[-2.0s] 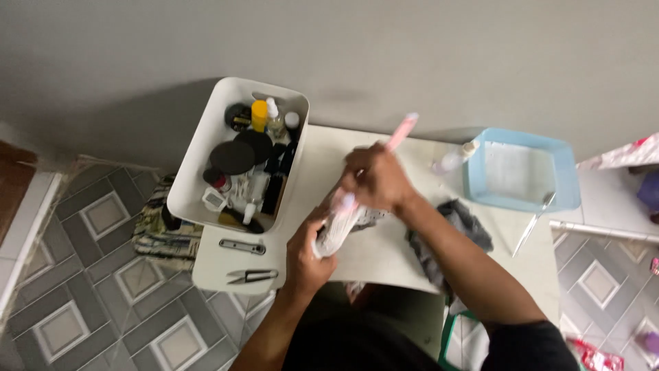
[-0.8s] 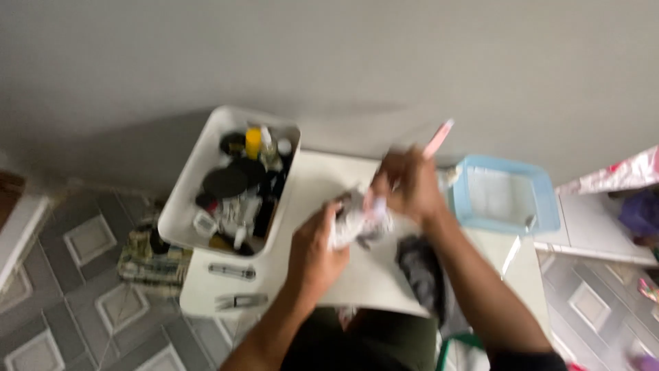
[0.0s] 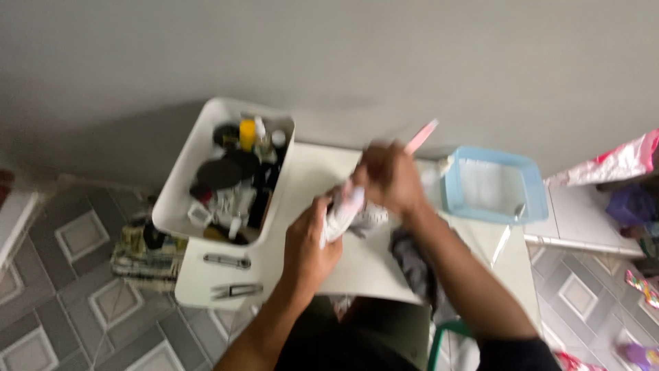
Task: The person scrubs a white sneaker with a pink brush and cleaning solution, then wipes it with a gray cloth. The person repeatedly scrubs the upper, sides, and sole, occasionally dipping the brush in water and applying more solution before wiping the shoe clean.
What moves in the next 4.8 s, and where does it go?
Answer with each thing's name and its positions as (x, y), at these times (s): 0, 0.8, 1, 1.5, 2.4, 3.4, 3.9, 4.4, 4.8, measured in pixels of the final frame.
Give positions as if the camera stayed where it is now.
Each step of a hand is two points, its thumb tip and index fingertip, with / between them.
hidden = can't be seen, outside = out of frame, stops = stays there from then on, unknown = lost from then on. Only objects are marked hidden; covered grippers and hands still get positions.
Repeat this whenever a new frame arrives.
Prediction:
white sneaker: (347, 211) (346, 188) (310, 178) (336, 181) (347, 186) (327, 189) (328, 199) (337, 208) (328, 205)
pink long-handled brush: (392, 160) (370, 240) (406, 177) (373, 217) (446, 182) (412, 182) (405, 184) (400, 187) (396, 198)
left hand: (335, 227)/(331, 204) (347, 194)/(318, 149) (320, 186)/(286, 140) (335, 225)/(306, 162) (375, 220)/(355, 197) (359, 214)/(325, 207) (361, 228)/(330, 216) (365, 245)/(334, 227) (355, 233)/(319, 223)
right hand: (351, 171)/(367, 187) (280, 260)/(296, 253) (329, 206)/(347, 206) (363, 180)/(352, 211) (378, 192)/(388, 206) (369, 184)/(379, 200) (361, 187)/(370, 204) (371, 193)/(372, 206) (361, 187)/(361, 204)

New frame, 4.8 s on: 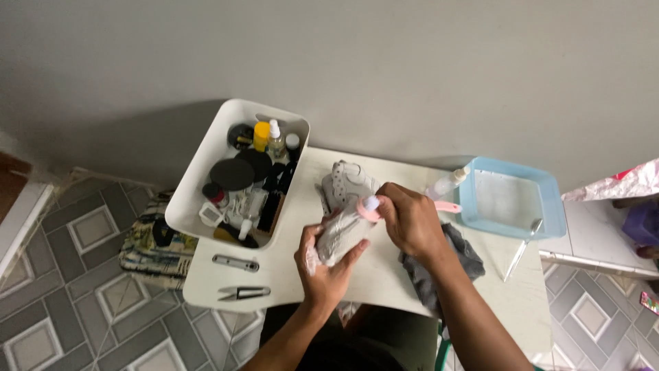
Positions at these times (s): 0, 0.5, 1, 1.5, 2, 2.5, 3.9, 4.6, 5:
white sneaker: (345, 210) (340, 211) (338, 208) (343, 207) (350, 210) (351, 214) (326, 231) (331, 227) (333, 225)
pink long-handled brush: (414, 205) (410, 211) (402, 222) (409, 232) (428, 229) (431, 228) (387, 231) (398, 238) (381, 265)
left hand: (371, 240)/(335, 228) (364, 236)/(327, 224) (353, 233)/(319, 224) (363, 242)/(332, 227) (371, 244)/(338, 228) (371, 254)/(337, 237) (320, 284)/(292, 272) stops
right hand: (379, 193)/(377, 210) (373, 193)/(377, 206) (364, 217)/(351, 213) (362, 228)/(353, 227) (389, 230)/(376, 227) (389, 234)/(382, 230) (366, 229)/(362, 224) (371, 223)/(371, 240) (364, 240)/(355, 250)

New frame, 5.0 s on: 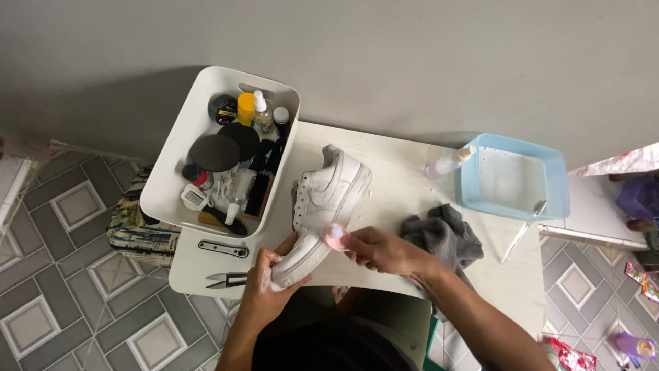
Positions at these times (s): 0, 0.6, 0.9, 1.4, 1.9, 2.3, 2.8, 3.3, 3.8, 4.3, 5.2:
white sneaker: (324, 212) (323, 214) (319, 213) (350, 202) (356, 207) (358, 204) (358, 204) (358, 204) (358, 204) (358, 204) (356, 212)
pink long-handled brush: (376, 255) (381, 234) (385, 217) (416, 163) (448, 171) (528, 236) (520, 251) (526, 243) (518, 252) stops
gray cloth: (443, 243) (443, 243) (443, 243) (443, 243) (443, 243) (443, 243) (444, 259) (425, 246) (433, 237) (457, 255) (388, 204)
left hand: (311, 279)/(280, 267) (309, 277)/(276, 267) (307, 277)/(276, 268) (329, 266)/(339, 261) (367, 268)/(364, 248) (452, 283)/(453, 244) (433, 258)/(434, 249) (420, 243)/(421, 234) (465, 258)/(468, 250) (442, 226)/(448, 216) (383, 208)/(392, 180)
right hand: (358, 229)/(349, 239) (358, 213)/(361, 227) (367, 200)/(363, 215) (413, 155)/(408, 153) (447, 158)/(435, 156) (541, 224)/(538, 217) (540, 239)/(528, 233) (525, 248)/(542, 227) (511, 257)/(543, 248) (474, 264)/(480, 240) (402, 185)/(417, 161)

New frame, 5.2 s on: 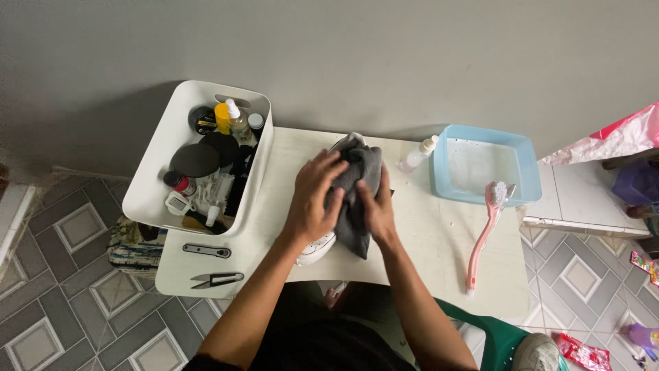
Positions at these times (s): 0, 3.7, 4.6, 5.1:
gray cloth: (356, 196) (377, 229) stops
left hand: (341, 194)/(348, 167) (353, 194)/(334, 190) (353, 196)/(335, 191) (348, 192)/(330, 189)

